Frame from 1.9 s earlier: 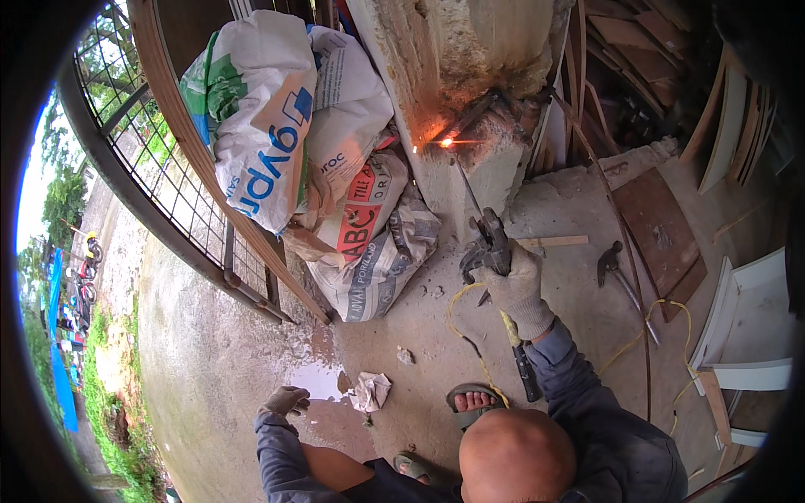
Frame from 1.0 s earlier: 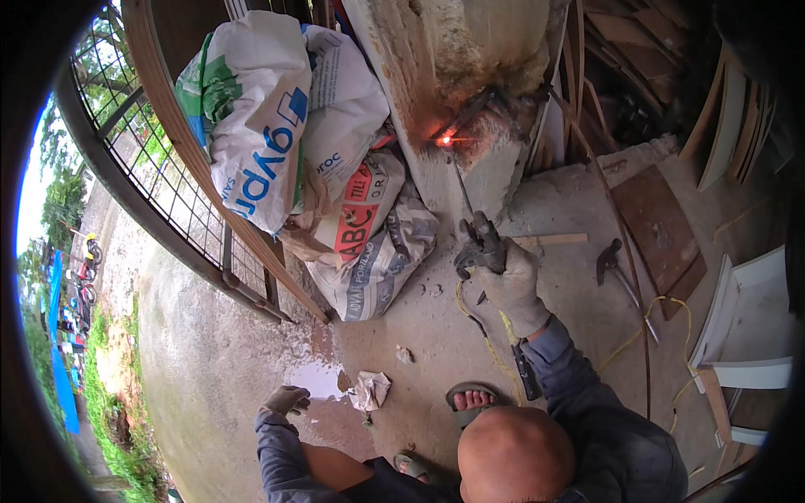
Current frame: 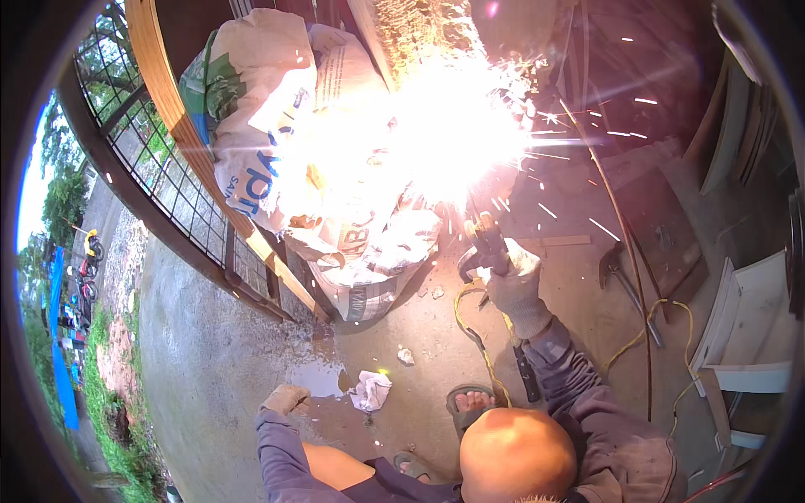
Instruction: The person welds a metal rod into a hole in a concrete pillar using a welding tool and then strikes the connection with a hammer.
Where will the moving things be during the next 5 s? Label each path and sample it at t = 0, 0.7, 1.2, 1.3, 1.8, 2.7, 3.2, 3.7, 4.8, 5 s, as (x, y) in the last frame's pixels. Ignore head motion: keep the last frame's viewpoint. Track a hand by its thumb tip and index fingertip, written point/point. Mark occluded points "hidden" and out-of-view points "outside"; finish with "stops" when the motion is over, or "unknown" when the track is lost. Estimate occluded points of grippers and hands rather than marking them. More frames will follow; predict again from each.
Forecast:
black welding electrode holder: (488, 248) (502, 253) (520, 250) (509, 244) (493, 246) (515, 228) (507, 234) (503, 245) (516, 225) (514, 225)
left hand: (307, 393)/(308, 399) (308, 392)/(309, 397) (308, 388)/(311, 394) (308, 390)/(310, 395) (303, 397)/(306, 402) (317, 382)/(319, 387) stops
right hand: (480, 261)/(481, 248) (481, 268)/(485, 254) (495, 273)/(500, 273) (490, 269)/(493, 268) (467, 269)/(479, 269) (508, 242)/(524, 217) (515, 251)/(519, 220) (512, 280)/(522, 240) (540, 257)/(544, 216) (541, 257)/(543, 216)

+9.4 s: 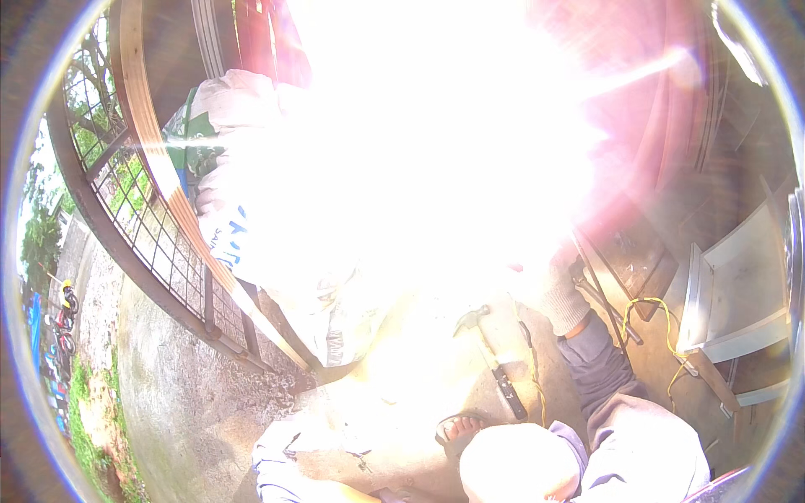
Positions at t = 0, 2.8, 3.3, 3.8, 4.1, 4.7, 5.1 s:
black welding electrode holder: (471, 236) (473, 235) (493, 232) (463, 246) (463, 229) stops

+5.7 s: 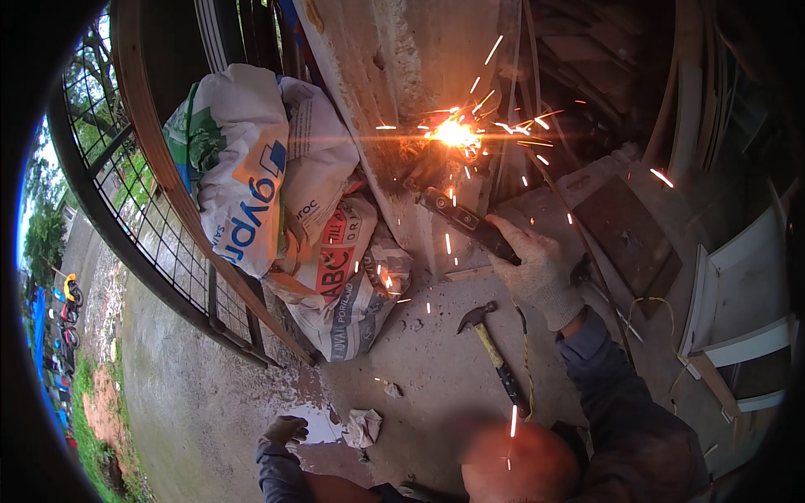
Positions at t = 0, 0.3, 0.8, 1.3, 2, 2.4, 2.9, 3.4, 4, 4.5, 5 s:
black welding electrode holder: (470, 224) (498, 233) (503, 209) (473, 225) (507, 238) (463, 246) (560, 266) (580, 270) (735, 223) (757, 384) (620, 502)
left hand: (304, 422)/(307, 425) (304, 422)/(306, 426) (304, 420)/(308, 425) (304, 419)/(307, 424) (305, 415)/(308, 420) (302, 420)/(305, 424) (300, 418)/(301, 422) (311, 432)/(311, 432) (387, 468)/(382, 464) outside/(438, 496) unknown
right hand: (494, 255)/(491, 216) (497, 266)/(486, 237) (503, 268)/(483, 244) (510, 267)/(508, 219) (512, 284)/(514, 264) (482, 272)/(490, 246) (538, 293)/(538, 266) (551, 304)/(543, 288) (709, 264)/(684, 246) (722, 418)/(724, 390) outside

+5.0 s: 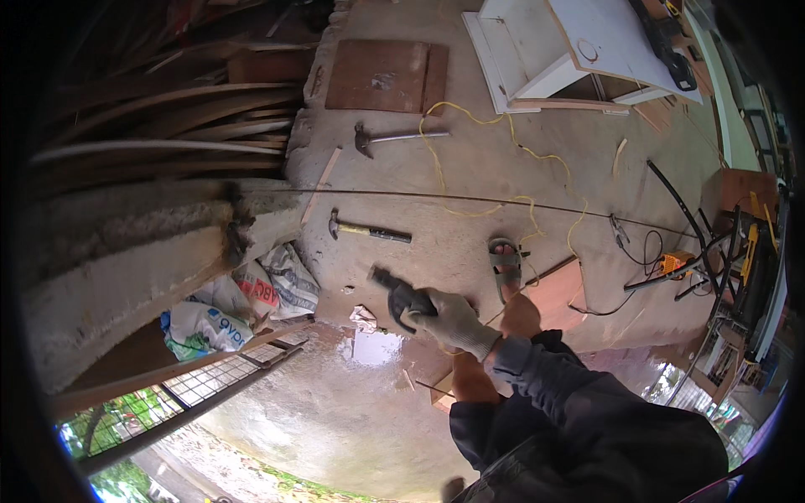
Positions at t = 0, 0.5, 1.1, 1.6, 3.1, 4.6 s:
black welding electrode holder: (405, 297) (570, 227) (591, 80) hidden hidden outside
left hand: (447, 455)/(445, 455) (477, 437)/(477, 433) (433, 387)/(433, 381) (406, 423)/(410, 417) (567, 167)/(551, 170) (313, 47)/(300, 96)
right hand: (411, 316)/(415, 299) (563, 247)/(560, 244) unknown

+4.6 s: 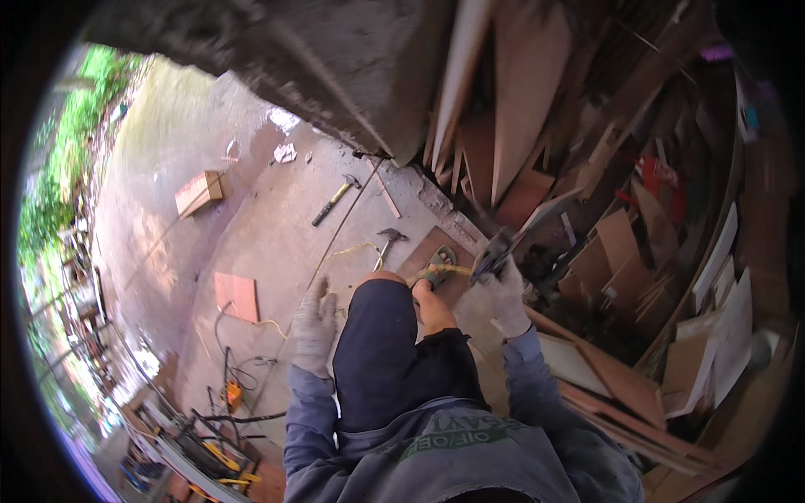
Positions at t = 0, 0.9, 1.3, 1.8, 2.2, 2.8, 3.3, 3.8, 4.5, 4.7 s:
black welding electrode holder: (492, 255) (379, 308) (392, 267) (410, 214) (415, 206) (417, 201) (418, 203) (418, 203) (421, 201) (425, 198)
long rusty metal rod: (331, 244) (331, 244) (331, 244) (331, 244) (331, 244) (315, 223) (322, 219) (341, 233) (328, 211) (320, 209)
left hand: (336, 301)/(324, 282) (483, 385)/(470, 363) (461, 362)/(466, 351) (410, 257)/(410, 254) (362, 227)/(359, 213) (345, 214)/(343, 207) (348, 212)/(347, 205) (354, 225)/(352, 218) (342, 213)/(341, 204) (337, 212)/(334, 205)
right hand: (480, 271)/(488, 241) (397, 334)/(384, 301) (418, 260)/(400, 250) (419, 219)/(416, 207) (420, 217)/(421, 205) (422, 217)/(425, 209) (422, 218)/(426, 211) (421, 216)/(424, 207) (424, 213)/(428, 207) (426, 211)/(432, 206)

